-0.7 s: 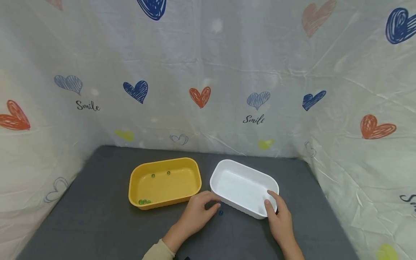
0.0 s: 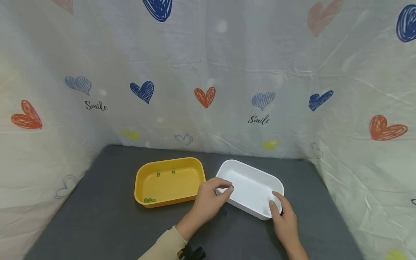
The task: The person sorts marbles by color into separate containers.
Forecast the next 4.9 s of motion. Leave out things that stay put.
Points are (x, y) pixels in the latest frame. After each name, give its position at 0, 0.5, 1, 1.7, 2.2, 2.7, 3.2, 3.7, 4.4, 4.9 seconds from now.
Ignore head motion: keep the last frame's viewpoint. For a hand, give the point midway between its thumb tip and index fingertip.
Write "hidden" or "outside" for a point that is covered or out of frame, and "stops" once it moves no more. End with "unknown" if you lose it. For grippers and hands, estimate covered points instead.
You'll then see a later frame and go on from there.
blue marble: (232, 187) (238, 176) (243, 175) (256, 196) (267, 213) stops
left hand: (232, 188) (237, 178) (240, 176) (243, 173) (240, 173) (237, 173) (230, 178) (226, 194) (227, 210) (227, 214)

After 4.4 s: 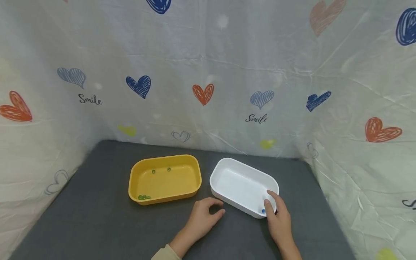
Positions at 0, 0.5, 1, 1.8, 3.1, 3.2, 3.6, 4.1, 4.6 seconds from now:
blue marble: (220, 211) (220, 211) hidden hidden (239, 189) (239, 187) (240, 181) (249, 205) (249, 205)
left hand: (223, 208) (222, 212) (222, 213) (225, 212) (239, 190) (239, 187) (239, 181) stops

